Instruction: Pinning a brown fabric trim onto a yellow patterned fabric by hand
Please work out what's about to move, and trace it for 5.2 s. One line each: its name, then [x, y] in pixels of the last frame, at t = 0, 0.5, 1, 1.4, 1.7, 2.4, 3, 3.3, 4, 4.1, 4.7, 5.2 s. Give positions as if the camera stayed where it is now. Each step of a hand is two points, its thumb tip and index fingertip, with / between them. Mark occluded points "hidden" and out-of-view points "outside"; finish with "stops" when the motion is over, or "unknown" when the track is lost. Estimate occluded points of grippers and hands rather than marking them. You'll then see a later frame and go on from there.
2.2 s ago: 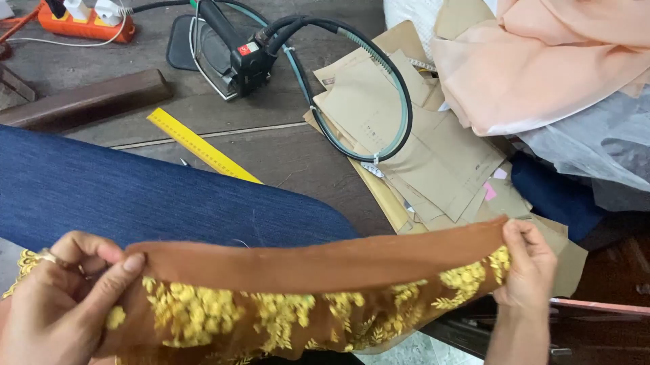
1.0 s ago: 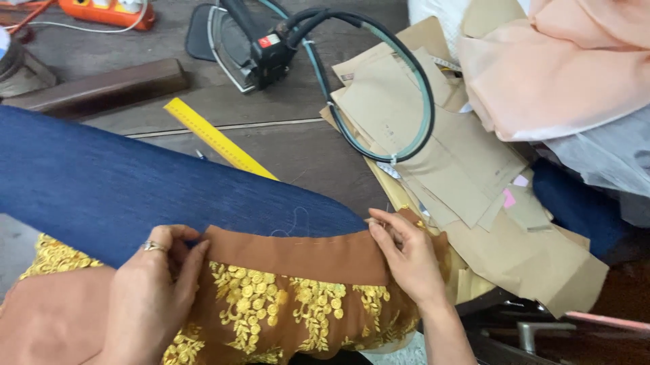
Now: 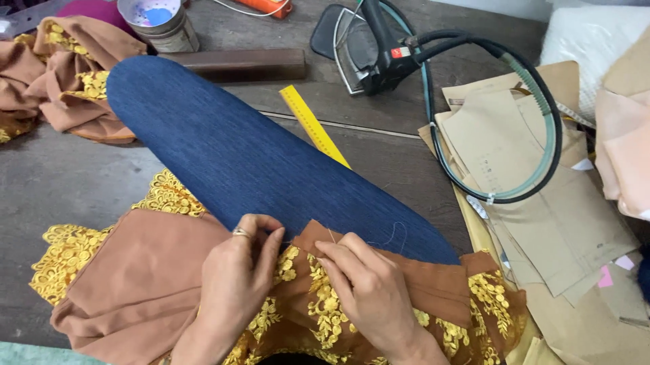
brown garment with yellow embroidery and trim band: [305, 289] [300, 290] [298, 291] [299, 291] [299, 289] [315, 287] [317, 286] [323, 285] stops
sewing needle with white thread: [332, 237] [333, 235] [332, 237] [333, 237] [333, 237] hidden hidden hidden hidden [468, 196] [400, 199] hidden
left hand: [276, 239]/[275, 234] [285, 270]/[273, 272] [282, 251]/[271, 241] [287, 246]/[287, 238] [298, 246]/[293, 245] [301, 250]/[318, 239] [310, 269]/[323, 246] [311, 286]/[327, 246] [350, 307]/[355, 256] [348, 306]/[354, 255] [344, 298]/[345, 250] [342, 293]/[344, 249]
right hand: [327, 264]/[318, 244] [324, 264]/[317, 244] [325, 266]/[318, 246] [326, 266]/[317, 245] [326, 265]/[318, 245] [421, 247]/[412, 216] [355, 299]/[335, 268] [416, 262]/[427, 209] [447, 207]/[437, 198] [463, 208]/[449, 195] [394, 238]/[387, 229] [408, 226]/[406, 224]

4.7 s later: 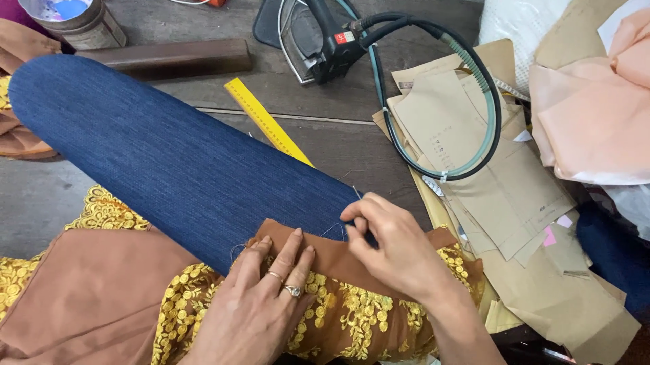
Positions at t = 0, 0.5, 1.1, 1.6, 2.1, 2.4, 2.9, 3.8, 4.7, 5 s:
brown garment with yellow embroidery and trim band: [289, 292] [287, 291] [301, 295] [321, 298] [316, 296] [319, 294] [301, 296] [297, 298] [288, 296] [287, 296]
sewing needle with white thread: [356, 193] hidden hidden hidden hidden hidden hidden [362, 242] [367, 239] [369, 239]
left hand: [309, 300]/[306, 251] [306, 296]/[305, 250] [286, 279]/[289, 239] [276, 260]/[281, 240] [278, 252]/[282, 239] [282, 250]/[286, 238] [335, 328]/[352, 283] [296, 293]/[298, 246] [325, 318]/[327, 261] [330, 319]/[331, 260]
right hand: [353, 233]/[346, 225] [367, 219]/[365, 217] [450, 212]/[437, 210] [428, 226]/[406, 223] [436, 265]/[445, 271] [435, 258]/[426, 252] [458, 239]/[445, 195] [367, 248]/[359, 252] [380, 240]/[374, 239] [384, 251]/[371, 242]

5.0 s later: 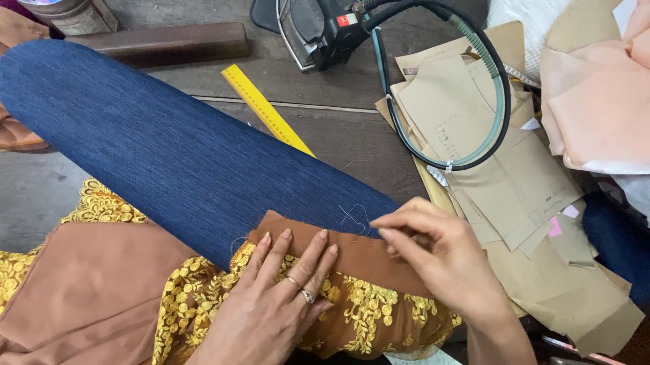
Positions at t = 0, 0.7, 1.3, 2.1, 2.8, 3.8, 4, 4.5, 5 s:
sewing needle with white thread: [370, 227] [360, 244] stops
left hand: [330, 309]/[331, 249] [336, 310]/[320, 250] [346, 310]/[338, 245] [346, 311]/[340, 246] [342, 305]/[331, 242] stops
right hand: [386, 240]/[373, 231] [378, 255]/[374, 261] [377, 255]/[373, 261] [370, 251]/[372, 259] [371, 250]/[372, 258] [370, 248]/[372, 255] [371, 249]/[374, 255] [365, 247]/[367, 253] [368, 248]/[368, 253]

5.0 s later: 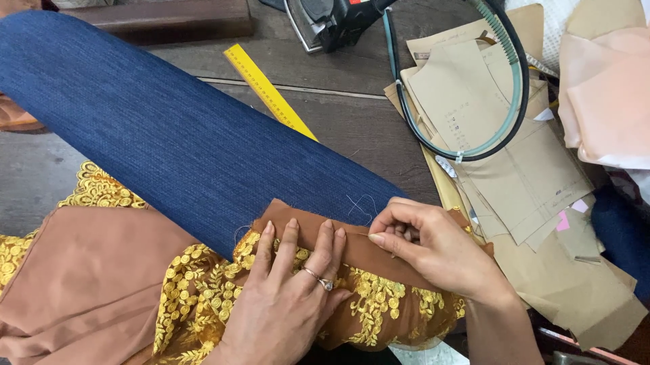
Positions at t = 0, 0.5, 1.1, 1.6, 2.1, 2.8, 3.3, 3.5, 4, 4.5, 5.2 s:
sewing needle with white thread: [363, 234] [363, 235] [358, 230] [337, 231] [333, 228] hidden hidden hidden hidden [394, 236] hidden
left hand: [350, 296]/[338, 232] [347, 294]/[334, 234] [347, 292]/[335, 232] [339, 288]/[336, 232] [337, 286]/[337, 232] [340, 290]/[336, 236] [341, 289]/[337, 235] [341, 290]/[337, 234] [342, 293]/[335, 233] stops
right hand: [375, 241]/[375, 246] [376, 242]/[378, 247] [367, 241]/[366, 234] [347, 233]/[342, 231] [345, 230]/[351, 233] [521, 113]/[525, 108] [581, 114]/[598, 110] [592, 116]/[609, 115] [390, 220]/[379, 212] [402, 241]/[407, 242] [391, 222]/[379, 187]

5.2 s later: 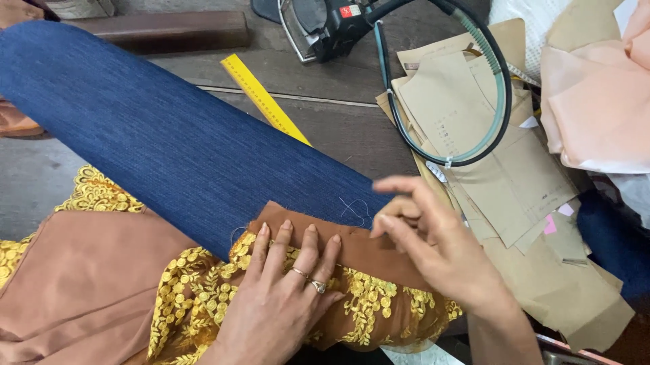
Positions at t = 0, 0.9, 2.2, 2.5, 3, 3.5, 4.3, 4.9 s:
right hand: [385, 222]/[374, 189] [357, 231]/[354, 235] [359, 240]/[355, 242] [355, 239]/[351, 239] [353, 240]/[350, 242] [355, 240]/[352, 240] [358, 243]/[354, 243] [361, 244]/[356, 242]

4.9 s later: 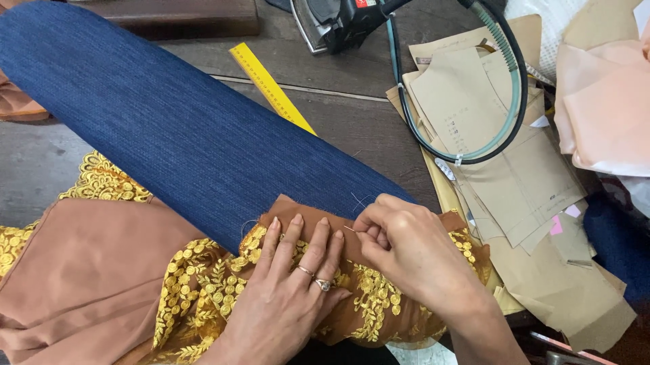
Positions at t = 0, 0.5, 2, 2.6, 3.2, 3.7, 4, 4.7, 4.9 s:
right hand: [368, 243]/[363, 241] [367, 243]/[362, 247] [371, 245]/[368, 249] [367, 238]/[364, 240] [361, 233]/[362, 238] [361, 232]/[360, 237] [361, 234]/[360, 239] [363, 239]/[363, 238] [367, 240]/[366, 241]

